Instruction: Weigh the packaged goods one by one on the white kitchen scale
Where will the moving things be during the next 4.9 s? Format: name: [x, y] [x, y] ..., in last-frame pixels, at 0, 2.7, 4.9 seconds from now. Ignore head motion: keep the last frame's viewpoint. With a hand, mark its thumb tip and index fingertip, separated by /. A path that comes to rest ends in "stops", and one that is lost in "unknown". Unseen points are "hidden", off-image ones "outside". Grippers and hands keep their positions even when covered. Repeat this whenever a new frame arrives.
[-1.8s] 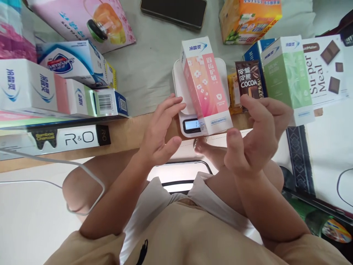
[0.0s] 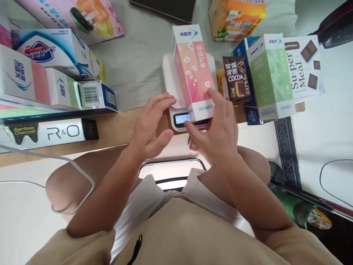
pink floral toothpaste box: [194, 72] [296, 61] [296, 61]
left hand: [171, 141]/[178, 101] [174, 128]/[181, 99] unknown
right hand: [186, 123]/[205, 93] [224, 139]/[238, 122] [162, 121]/[172, 97]

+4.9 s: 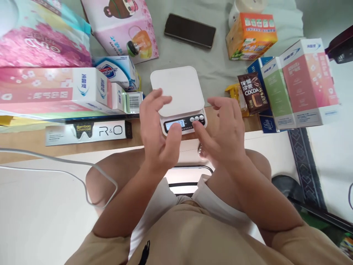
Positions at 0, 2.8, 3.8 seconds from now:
dark blue toothpaste box: [91, 116] [144, 102] [173, 98]
pink floral toothpaste box: [50, 91] [45, 83] [51, 87]
right hand: [191, 123]/[200, 104] [150, 118]/[127, 90] [160, 122]/[149, 85]

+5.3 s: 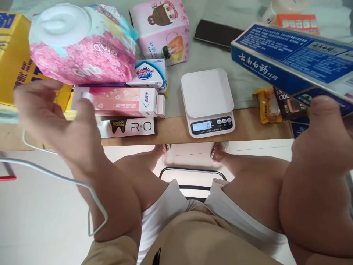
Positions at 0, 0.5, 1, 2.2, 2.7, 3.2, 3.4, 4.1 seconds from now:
dark blue toothpaste box: hidden [286, 86] [256, 93] [255, 89] [261, 88] [263, 87] [264, 87] [267, 85]
left hand: [90, 104]/[63, 84] [236, 156]/[244, 151] [284, 170]/[280, 123] [272, 157]/[264, 125] [282, 157]/[273, 124] [287, 152]/[271, 125] [287, 151]/[272, 125] [289, 145]/[288, 139]

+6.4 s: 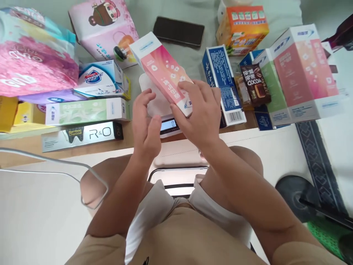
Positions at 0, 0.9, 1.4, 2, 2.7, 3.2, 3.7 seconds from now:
pink floral toothpaste box: [164, 72] [149, 87] [152, 85] [170, 58] [235, 75] [239, 79] [239, 79]
right hand: [172, 104]/[177, 86] [189, 102]/[190, 83] [173, 115]/[177, 91] [190, 106]/[184, 84] [231, 109]/[230, 91] [261, 116]/[259, 94] [257, 117]/[250, 96]

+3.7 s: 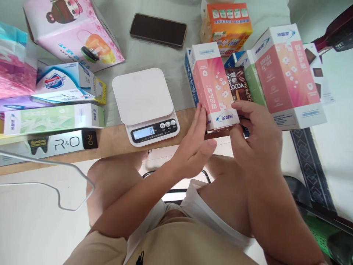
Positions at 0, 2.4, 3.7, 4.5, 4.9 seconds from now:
pink floral toothpaste box: [214, 86] [195, 92] stops
light green toothpaste box: [52, 119] outside [142, 88] [113, 94] [113, 94]
right hand: [238, 126]/[229, 105] [32, 183]/outside [147, 125]/[165, 97] [142, 132]/[141, 104] [144, 131]/[149, 110]

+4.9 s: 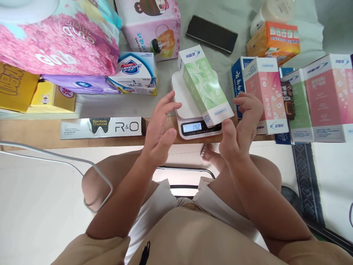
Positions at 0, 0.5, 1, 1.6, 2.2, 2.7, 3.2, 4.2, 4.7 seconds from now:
light green toothpaste box: [205, 85] [203, 85] [223, 68] [304, 81] [293, 83] [286, 84] [282, 91] stops
R&O bamboo charcoal toothpaste box: [102, 128] [102, 128] [102, 128] [102, 128] [102, 128] [102, 128] [102, 128] [107, 133] [155, 124]
left hand: [172, 133]/[182, 106] [171, 133]/[182, 106] [191, 141]/[201, 110] [272, 171]/[275, 138] [285, 168]/[271, 112] [288, 178]/[283, 118] [253, 148]/[253, 143] unknown
right hand: [225, 121]/[229, 103] [202, 121]/[209, 102] [227, 116]/[230, 98] [285, 125]/[324, 103] unknown

